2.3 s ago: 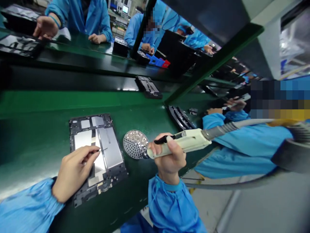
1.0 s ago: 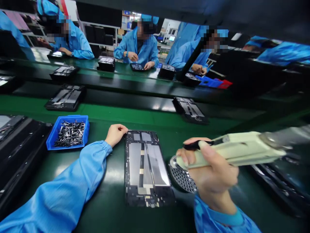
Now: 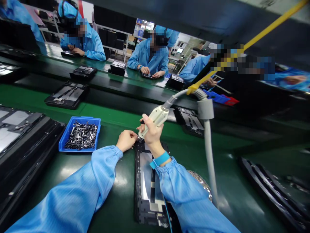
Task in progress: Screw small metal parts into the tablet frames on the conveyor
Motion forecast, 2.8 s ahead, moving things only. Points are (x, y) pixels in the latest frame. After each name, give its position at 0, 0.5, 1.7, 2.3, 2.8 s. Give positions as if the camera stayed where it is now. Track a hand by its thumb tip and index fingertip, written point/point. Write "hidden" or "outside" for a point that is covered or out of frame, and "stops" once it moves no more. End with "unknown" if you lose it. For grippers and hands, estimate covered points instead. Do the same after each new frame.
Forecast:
cream electric screwdriver: (154, 120) (237, 155) (301, 218) outside outside
black tablet frame with silver panels: (152, 183) (149, 182) (134, 103) (123, 104) (123, 104)
left hand: (136, 138)/(138, 140) (145, 146)/(144, 139) (133, 117)/(130, 108) (162, 115)/(155, 116) unknown
right hand: (144, 115)/(143, 122) (224, 144)/(215, 153) (271, 195)/(251, 197) (286, 205)/(262, 199) (305, 214)/(270, 201)

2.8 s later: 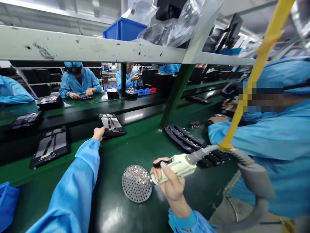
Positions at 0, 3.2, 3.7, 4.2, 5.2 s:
cream electric screwdriver: (174, 168) (156, 161) (154, 166) (115, 165) (46, 164)
small thin metal part: hidden hidden (70, 176) (73, 177) (76, 175)
right hand: (162, 162)/(157, 163) (147, 160)/(148, 164) (151, 164)/(150, 166) unknown

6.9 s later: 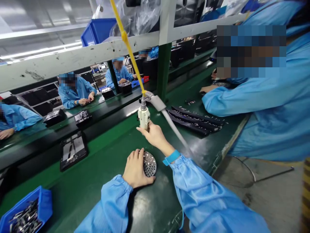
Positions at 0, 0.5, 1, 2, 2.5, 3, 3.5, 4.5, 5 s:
cream electric screwdriver: (144, 118) (141, 129) (141, 133) stops
round perforated metal screw tray: (146, 164) (130, 194) (115, 207) (107, 212) (107, 213) (107, 214) (105, 214) (109, 213) (108, 214)
left hand: (154, 180)/(143, 150) (137, 218)/(129, 174) (104, 191)/(107, 177) (106, 170)/(126, 178) (109, 173)/(127, 181) (109, 173)/(127, 182) (107, 174)/(127, 181) (112, 173)/(127, 181) (112, 174)/(127, 184)
right hand: (137, 129)/(141, 128) (138, 138)/(141, 133) outside/(117, 186) (121, 213)/(113, 208) (114, 208)/(111, 214) (118, 209)/(115, 216) (123, 210)/(111, 215) (125, 210)/(118, 215) (118, 200)/(115, 208)

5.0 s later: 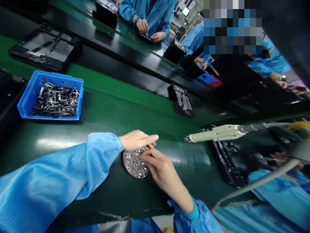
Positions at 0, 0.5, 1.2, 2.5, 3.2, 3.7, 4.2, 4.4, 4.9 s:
round perforated metal screw tray: (137, 161) (137, 157) (131, 144) (150, 148) (148, 145) (147, 146) (148, 145) (148, 146) (144, 143)
left hand: (158, 136)/(154, 150) (148, 123)/(149, 135) (139, 122)/(141, 126) (153, 137)/(153, 128) (154, 155)/(153, 138) (153, 158)/(154, 141) (151, 155)/(154, 141) (152, 155)/(154, 140) (151, 165)/(155, 147)
right hand: (143, 155)/(134, 156) (145, 155)/(141, 153) (122, 156)/(131, 131) (140, 161)/(153, 131) (141, 161)/(158, 133) stops

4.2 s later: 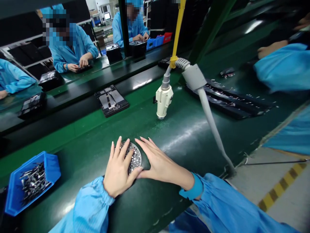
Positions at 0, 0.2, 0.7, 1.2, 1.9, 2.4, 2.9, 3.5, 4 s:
left hand: (138, 165)/(134, 149) (138, 164)/(134, 148) (144, 173)/(139, 153) (144, 175)/(140, 154) (144, 174)/(138, 152) (137, 176)/(134, 157) (144, 182)/(138, 158) (149, 185)/(140, 159) (144, 183)/(140, 160)

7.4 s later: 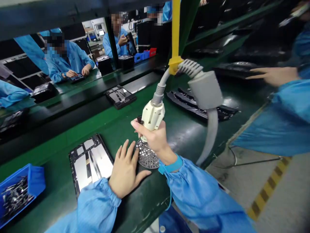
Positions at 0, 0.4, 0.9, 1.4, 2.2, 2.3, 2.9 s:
left hand: (151, 171)/(139, 149) (152, 171)/(139, 150) (150, 171)/(138, 150) (153, 173)/(141, 151) (142, 160)/(138, 151) (145, 163)/(140, 150) (152, 170)/(141, 150)
right hand: (131, 123)/(135, 125) (131, 125)/(134, 128) (130, 125)/(135, 127) (131, 125)/(135, 127) (131, 124)/(133, 126) (131, 124)/(133, 126) (131, 125)/(138, 131)

